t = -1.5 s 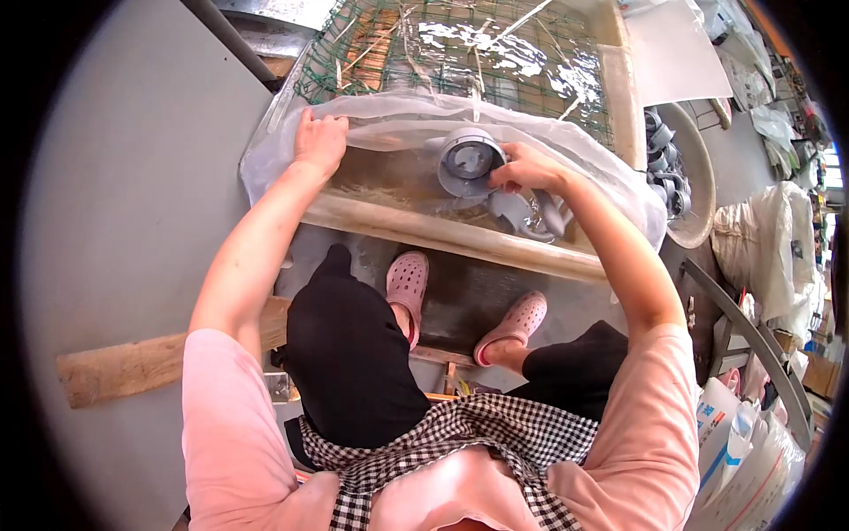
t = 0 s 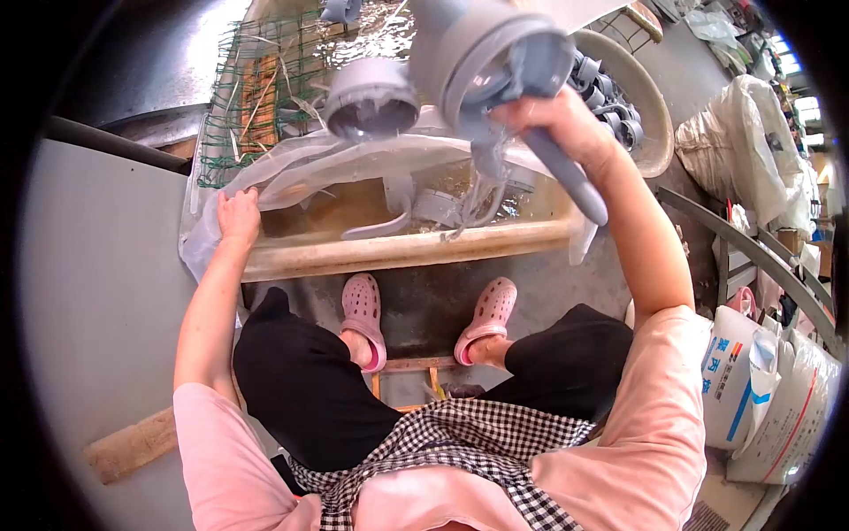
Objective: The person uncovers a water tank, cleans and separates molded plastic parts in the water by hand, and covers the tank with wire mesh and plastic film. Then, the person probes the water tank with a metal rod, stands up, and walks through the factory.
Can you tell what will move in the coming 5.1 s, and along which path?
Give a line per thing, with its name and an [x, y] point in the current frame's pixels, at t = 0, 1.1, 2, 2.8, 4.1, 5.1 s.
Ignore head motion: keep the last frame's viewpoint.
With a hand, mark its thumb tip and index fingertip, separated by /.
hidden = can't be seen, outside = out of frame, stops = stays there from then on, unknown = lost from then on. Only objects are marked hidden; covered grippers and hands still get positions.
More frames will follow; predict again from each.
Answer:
translucent white plastic film: [405, 149] [384, 148] [443, 124] stops
gray plastic part with handle: [308, 196] [308, 196] hidden [300, 218] [365, 182] [377, 194]
gray plastic part with handle: [395, 199] [395, 199] [323, 199] [384, 204] [409, 156] [575, 99]
left hand: [248, 199]/[250, 198] [238, 202]/[243, 192] [274, 227]/[271, 218] [302, 208]/[302, 215] [350, 152]/[365, 163] [353, 197]/[345, 175]
right hand: [498, 114]/[476, 88] [511, 87]/[500, 76] [331, 205]/[334, 186] [382, 191]/[373, 182] [428, 155]/[430, 131] [656, 98]/[645, 124]

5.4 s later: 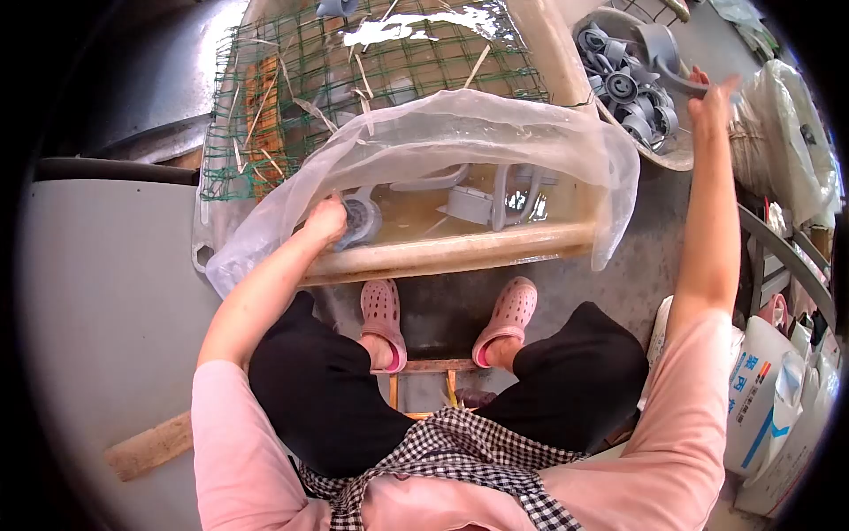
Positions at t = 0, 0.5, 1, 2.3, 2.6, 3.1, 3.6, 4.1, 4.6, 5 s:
translucent white plastic film: [431, 130] [431, 130] [316, 144] [329, 153] [313, 158] [306, 158] [318, 157] [337, 160] [346, 209] [366, 261]
gray plastic part with handle: [356, 219] [308, 233] [229, 261] [229, 261] [229, 261] [229, 261] [229, 261] [229, 261] [229, 261] hidden
gray plastic part with handle: [662, 53] [636, 134] [636, 134] hidden hidden hidden hidden hidden hidden hidden
gray plastic part with handle: [431, 179] [409, 188] [419, 191] [422, 181] [401, 207] [385, 208] [385, 195] [400, 207] [394, 229] hidden
left hand: [334, 216]/[335, 200] [336, 214]/[328, 188] [339, 217]/[312, 173] [365, 181]/[362, 181] [312, 154]/[320, 162] [314, 168]/[323, 173] [325, 171]/[328, 174] [302, 180]/[299, 157] [273, 255]/[277, 238] [322, 301]/[325, 293]
right hand: [737, 81]/[712, 76] [421, 197]/[410, 176] [402, 207]/[414, 190] [374, 179]/[380, 170] [371, 176]/[378, 167] [364, 176]/[371, 166] [377, 159]/[395, 156] [386, 188]/[408, 183] [397, 238]/[403, 216] [465, 261]/[457, 229]

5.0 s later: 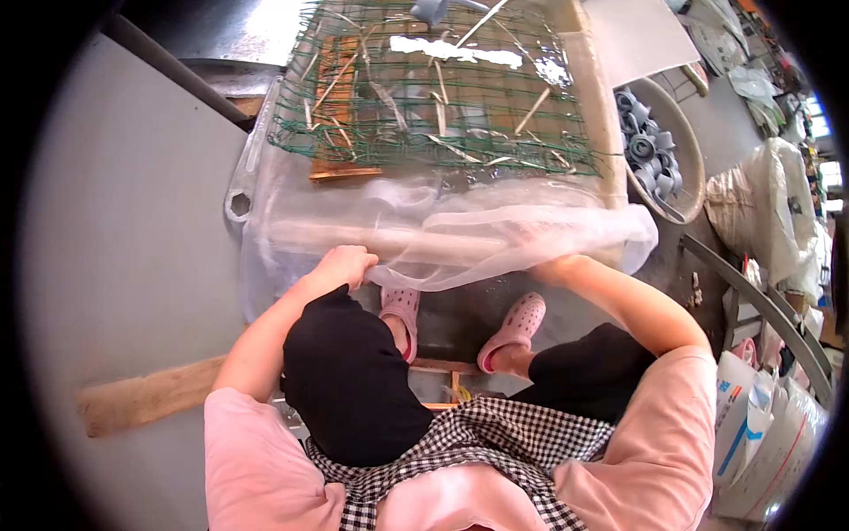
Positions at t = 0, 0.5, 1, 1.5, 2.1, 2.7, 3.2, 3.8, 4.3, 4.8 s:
translucent white plastic film: [444, 239] [454, 244] [450, 234] [417, 232] [417, 232] [424, 236] [415, 237] [410, 229] [417, 208] [417, 211]
green wire mesh: [435, 90] [435, 90] [435, 90] [423, 94] [416, 96] [427, 98] [424, 104] [420, 109] [412, 98] [400, 103]
orange-brown wooden board: [337, 109] [337, 109] [337, 109] [337, 109] [318, 111] [300, 114] [291, 134] [292, 133] [285, 127] [284, 128]
left hand: [367, 276]/[371, 269] [372, 288]/[368, 284] [373, 235]/[368, 239] [353, 177]/[346, 174] [305, 180]/[310, 173] [292, 151]/[292, 136] [290, 144]/[290, 127] [290, 145]/[290, 125] [289, 142]/[290, 128] [292, 149]/[292, 136]
right hand: [516, 260]/[512, 232] [616, 272]/[605, 246] [599, 226]/[598, 219] [530, 170]/[520, 145] [545, 161]/[541, 152] [448, 303]/[438, 291] [448, 305]/[443, 298] [388, 269]/[376, 247] [348, 215]/[337, 198] [326, 187]/[327, 182]

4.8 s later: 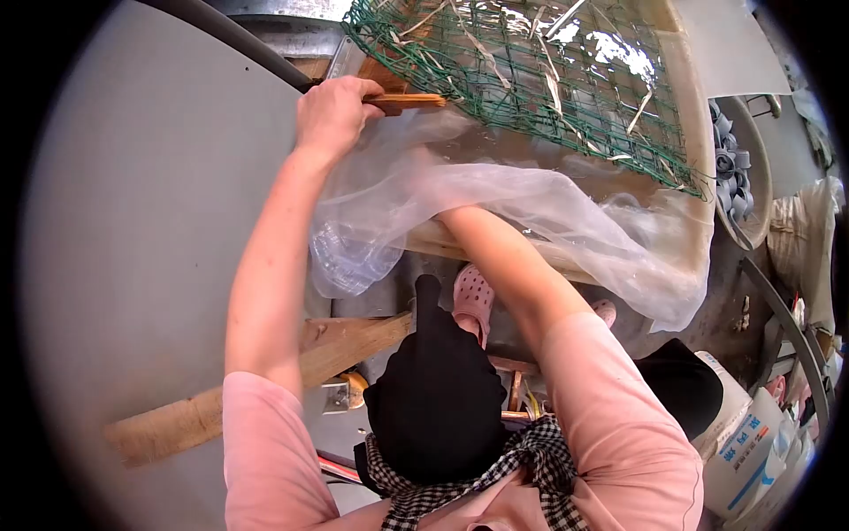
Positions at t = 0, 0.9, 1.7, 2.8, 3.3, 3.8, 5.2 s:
translucent white plastic film: [504, 196] [519, 206] [526, 213] [562, 244] [562, 244] [562, 244] [524, 246]
green wire mesh: [537, 73] [544, 73] [544, 71] [580, 81] [585, 93] [592, 126] [553, 125]
orange-brown wooden board: [402, 73] [411, 64] [415, 65] [426, 74] [426, 74] [445, 87] [429, 95]
left hand: [376, 108]/[376, 91] [382, 125]/[384, 111] [387, 148]/[389, 135] [378, 182]/[384, 169] [374, 131]/[374, 135] [389, 165]/[389, 176] [460, 298]/[458, 292]
right hand: [403, 157]/[403, 151] [406, 170]/[406, 171] [387, 188]/[390, 184] [688, 213]/[693, 187] [722, 180]/[714, 160] [687, 255]/[695, 218] [651, 316]/[641, 296]

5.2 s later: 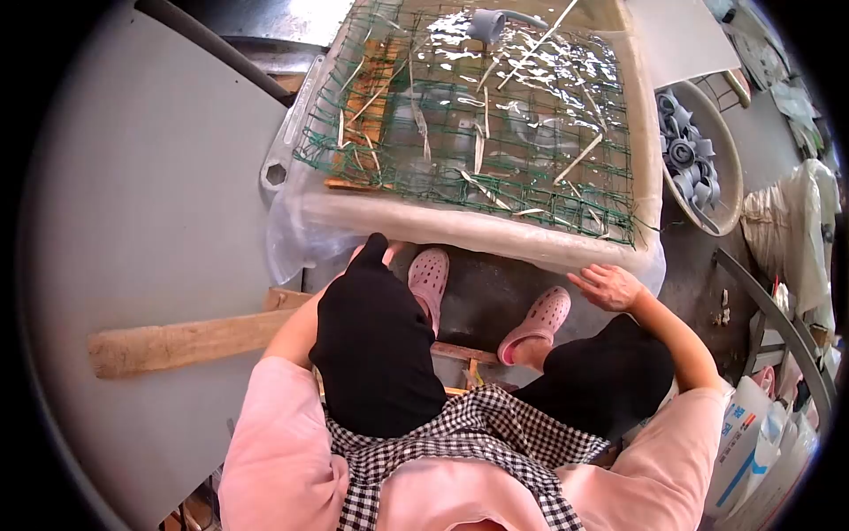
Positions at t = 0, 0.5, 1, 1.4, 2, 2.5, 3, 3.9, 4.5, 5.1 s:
translucent white plastic film: [464, 236] [564, 249] stops
green wire mesh: [471, 126] [477, 107] [497, 100] [506, 96] stops
gray plastic part with handle: [487, 25] [487, 25] [487, 25] [483, 25] outside stops
left hand: [397, 274]/[396, 270] [351, 191]/[344, 182] [414, 147]/[408, 129] [484, 35]/[460, 30] outside [500, 44]/[437, 16] [763, 229]/[739, 203] unknown
right hand: [589, 293]/[574, 272] [600, 231]/[606, 206] [597, 225]/[609, 204] [592, 225]/[609, 197] [612, 233]/[622, 203] [755, 460]/[763, 453] unknown

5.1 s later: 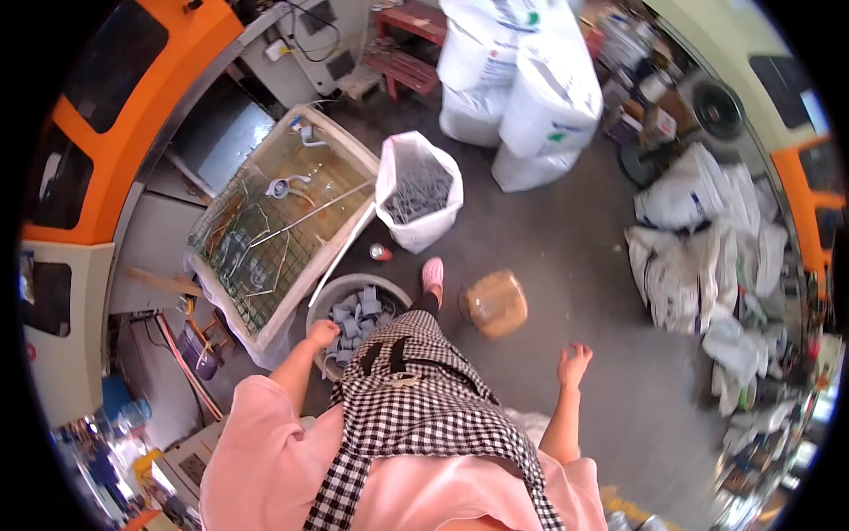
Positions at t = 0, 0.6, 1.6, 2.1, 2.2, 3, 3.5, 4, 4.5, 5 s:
long metal rod: [312, 212] [312, 212] [312, 212] [312, 212] [312, 212] [312, 201] [299, 194] [305, 190] stops
gray plastic part with handle: [279, 189] [279, 189] [279, 189] [279, 189] [279, 189] [279, 189] [277, 193] [260, 182] [289, 166] [309, 160]
gray plastic part with handle: [306, 134] [306, 134] [306, 134] [304, 136] [307, 139] [307, 149] [293, 185] [293, 185] [293, 185] [308, 194]
left hand: [337, 330]/[337, 331] [332, 270]/[332, 274] [359, 185]/[353, 190] [354, 187]/[350, 201] [353, 190]/[348, 205] [339, 188]/[346, 186] [356, 173]/[359, 175] [361, 171]/[363, 175] [359, 175]/[363, 177] [369, 170]/[372, 174]
right hand: [563, 352]/[572, 344] [539, 158]/[541, 147] [344, 121]/[332, 116] [307, 129]/[301, 131] [306, 133]/[298, 136] [309, 145]/[310, 145] [277, 191]/[262, 186] [264, 180]/[262, 183] [291, 163]/[287, 166] [317, 195]/[315, 180]

